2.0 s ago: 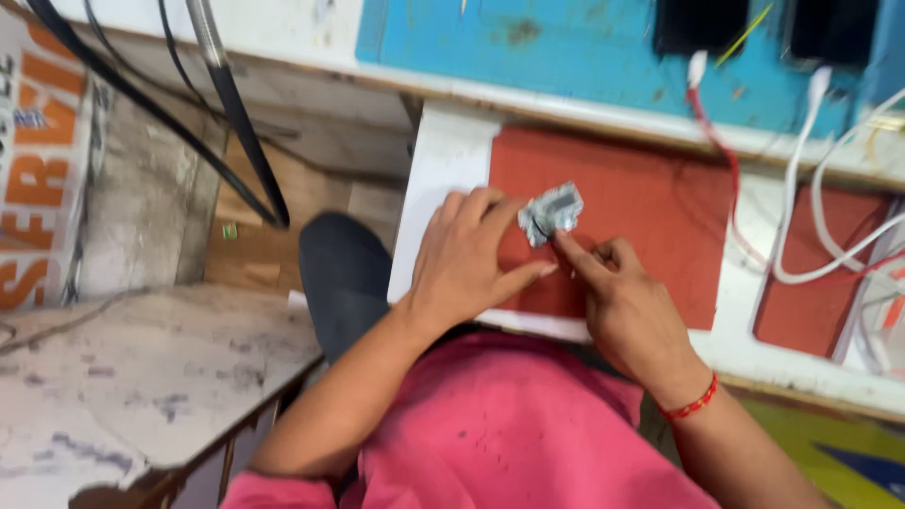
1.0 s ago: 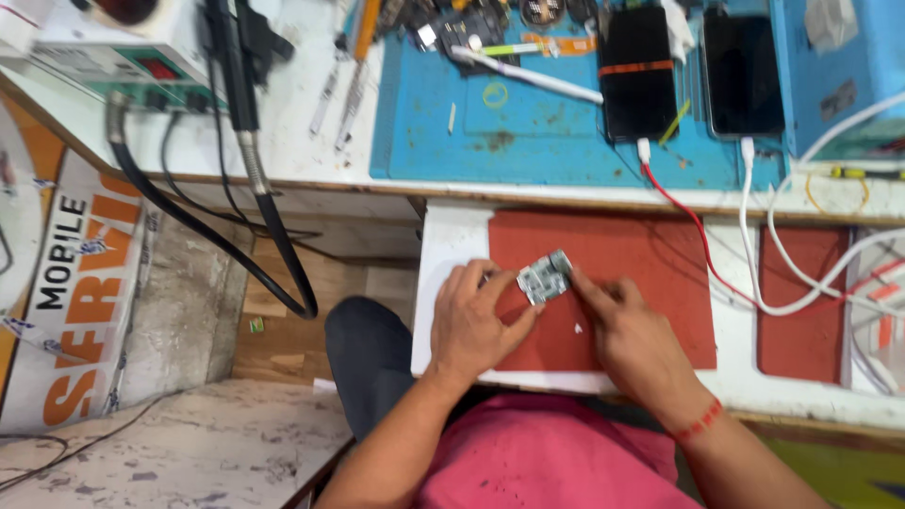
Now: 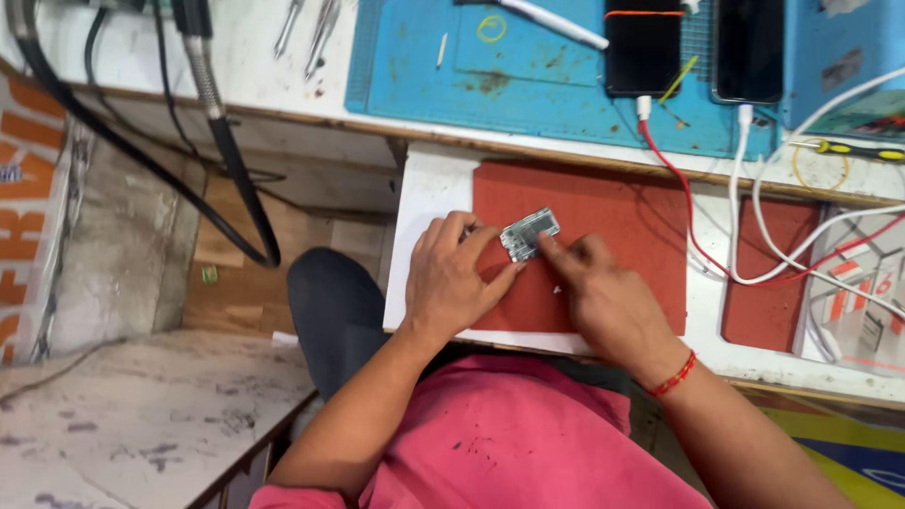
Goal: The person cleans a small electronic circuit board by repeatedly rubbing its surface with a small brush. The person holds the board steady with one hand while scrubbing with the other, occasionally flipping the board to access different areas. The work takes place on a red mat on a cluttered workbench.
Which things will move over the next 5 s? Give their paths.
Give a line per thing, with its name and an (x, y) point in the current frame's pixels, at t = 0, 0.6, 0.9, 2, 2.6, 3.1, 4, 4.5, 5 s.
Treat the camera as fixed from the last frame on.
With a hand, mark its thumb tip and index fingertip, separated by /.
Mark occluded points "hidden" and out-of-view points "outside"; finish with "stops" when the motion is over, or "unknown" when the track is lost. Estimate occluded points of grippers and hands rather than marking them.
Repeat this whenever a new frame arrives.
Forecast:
purple toothbrush: (546, 245) (548, 218) (534, 251) (545, 265) (549, 237) (554, 215) (535, 231) (569, 220) (532, 246)
right hand: (578, 282)/(545, 236) (575, 255)/(553, 216) (575, 280)/(539, 235) (589, 306)/(548, 260) (581, 279)/(547, 233) (583, 256)/(555, 211) (568, 276)/(535, 231) (594, 264)/(569, 218) (576, 289)/(535, 246)

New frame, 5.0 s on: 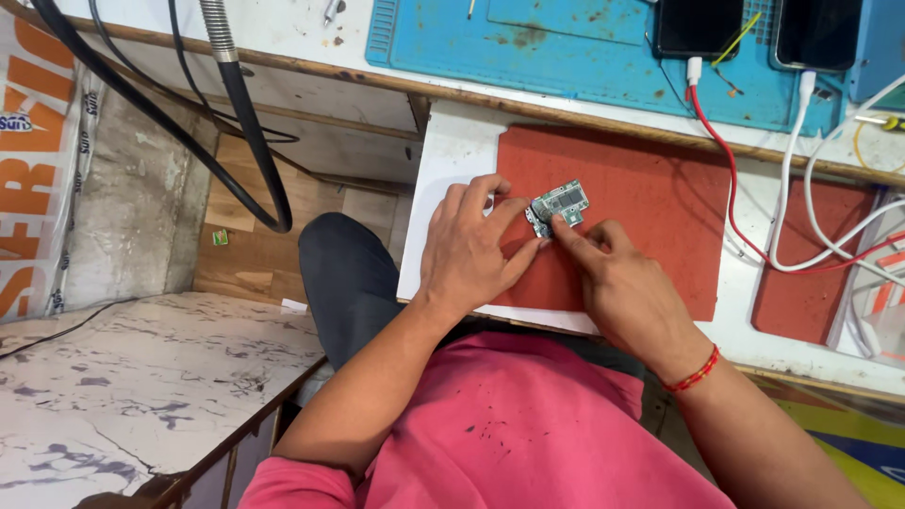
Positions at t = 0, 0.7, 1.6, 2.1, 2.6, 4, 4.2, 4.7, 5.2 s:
purple toothbrush: (554, 222) (555, 228) (576, 194) (578, 200) (580, 201) (579, 193) (582, 193) (573, 201) (571, 225)
right hand: (597, 269)/(557, 222) (595, 271)/(558, 227) (600, 238)/(578, 195) (602, 241)/(578, 202) (603, 241)/(583, 205) (599, 233)/(582, 191) (601, 233)/(587, 192) (610, 251)/(579, 203) (607, 271)/(573, 224)

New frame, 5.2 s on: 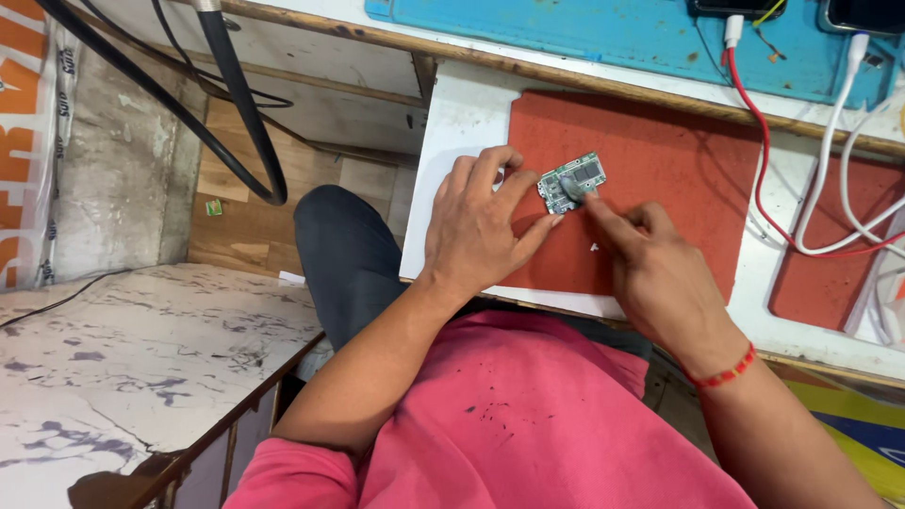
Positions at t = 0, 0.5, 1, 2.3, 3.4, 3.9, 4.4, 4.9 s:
small green circuit board: (571, 184) (573, 183) (567, 190) (584, 199) (569, 173) (555, 182) stops
purple toothbrush: (585, 199) (595, 189) (573, 215) (537, 229) (523, 190) (500, 211) (516, 227) (522, 221)
left hand: (551, 221)/(532, 180) (549, 222)/(533, 180) (549, 224)/(529, 170) (546, 218)/(570, 240) (503, 230)/(499, 206) (495, 242)/(501, 213) (503, 241)/(506, 210) (505, 234)/(512, 210)
right hand: (623, 247)/(588, 199) (626, 232)/(594, 183) (611, 263)/(574, 207) (587, 247)/(617, 183) (580, 199)/(592, 152) (574, 201)/(582, 155) (574, 197)/(589, 138) (567, 203)/(590, 144)

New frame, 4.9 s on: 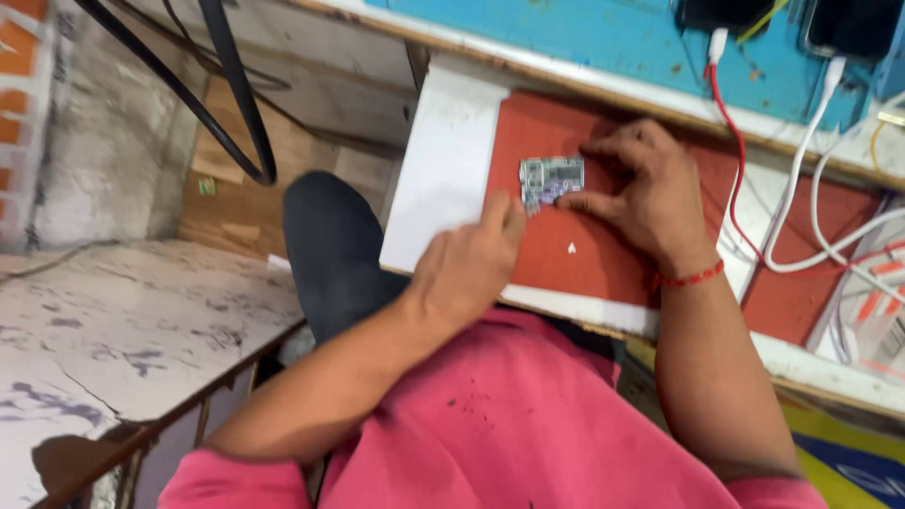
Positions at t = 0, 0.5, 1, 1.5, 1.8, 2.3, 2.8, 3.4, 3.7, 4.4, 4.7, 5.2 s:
small green circuit board: (552, 181) (557, 178) (554, 177) (555, 176) (565, 167) (563, 166) (559, 169) (558, 171) (553, 171) stops
purple toothbrush: (518, 215) (551, 197) (503, 227) (499, 211) (512, 192) (517, 198) (511, 202) (502, 187) (511, 208) (473, 183) (490, 199) (501, 208)
left hand: (500, 227)/(508, 203) (517, 227)/(519, 208) (495, 241)/(497, 218) (488, 233)/(493, 207) (500, 221)/(506, 201) (499, 218)/(504, 196) (500, 224)/(504, 200) (478, 242)/(486, 207) (486, 233)/(498, 203) (459, 229)/(471, 209) (470, 225)/(480, 199) (478, 232)/(493, 208)
right hand: (564, 200)/(591, 142) (563, 208)/(593, 129) (564, 203)/(578, 145) (561, 203)/(572, 152) (561, 194)/(575, 144) (563, 194)/(574, 145) (560, 193)/(572, 145) (559, 207)/(567, 156) (571, 198)/(575, 151) (566, 198)/(570, 152) stops

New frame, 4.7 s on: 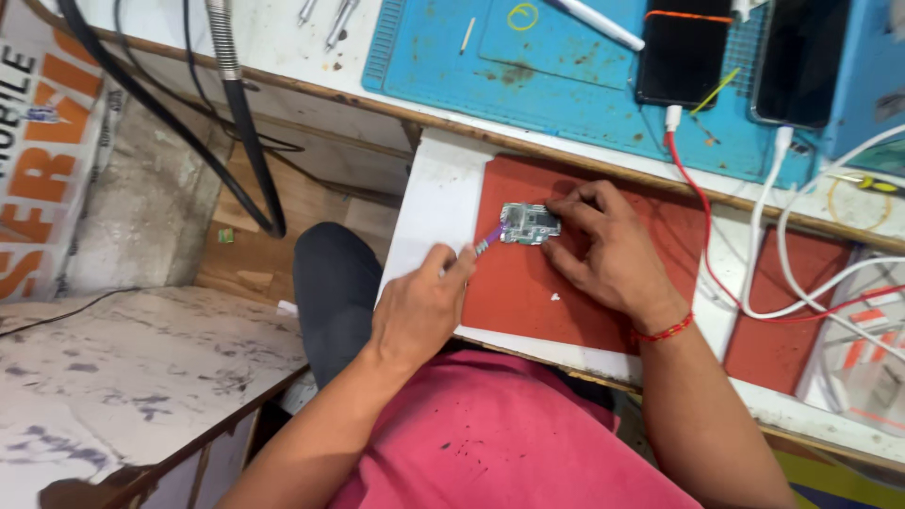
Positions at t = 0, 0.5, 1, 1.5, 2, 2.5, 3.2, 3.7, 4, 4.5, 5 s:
purple toothbrush: (479, 247) (489, 257) (490, 243) (488, 251) (502, 266) (498, 247) (489, 247) (502, 270) (504, 271) (495, 258) (494, 282)
left hand: (460, 272)/(470, 247) (468, 279)/(481, 256) (466, 268)/(478, 247) (463, 269)/(478, 245) (477, 280)/(490, 262) (478, 271)/(488, 252) (468, 274)/(481, 253) (478, 284)/(488, 259) (476, 297)/(486, 268) (468, 302)/(477, 267) (470, 312)/(481, 274)

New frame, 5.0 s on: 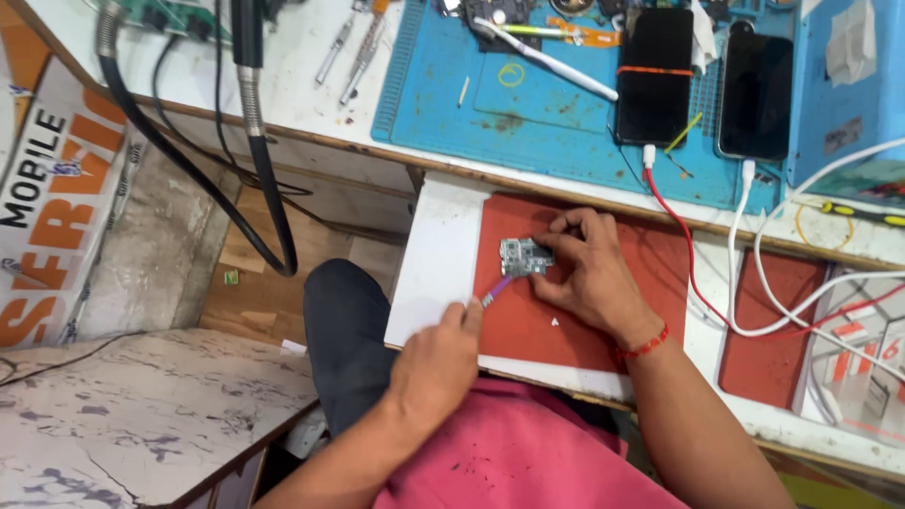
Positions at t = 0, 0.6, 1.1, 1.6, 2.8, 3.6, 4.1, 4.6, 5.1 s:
purple toothbrush: (486, 300) (483, 299) (486, 281) (482, 313) (557, 249) (552, 257) (558, 246) (541, 270) (513, 275)
left hand: (465, 328)/(474, 292) (457, 326)/(466, 289) (457, 317)/(467, 281) (471, 340)/(478, 309) (525, 286)/(503, 251) (524, 283)/(501, 250) (515, 287)/(499, 253) (515, 288)/(500, 251) (502, 287)/(485, 250)
right hand: (537, 276)/(538, 234) (535, 271)/(536, 230) (533, 275)/(535, 237) (537, 275)/(541, 235) (576, 306)/(555, 255) (569, 309)/(557, 256) (571, 309)/(552, 260) (561, 318)/(540, 262) (547, 317)/(511, 270)

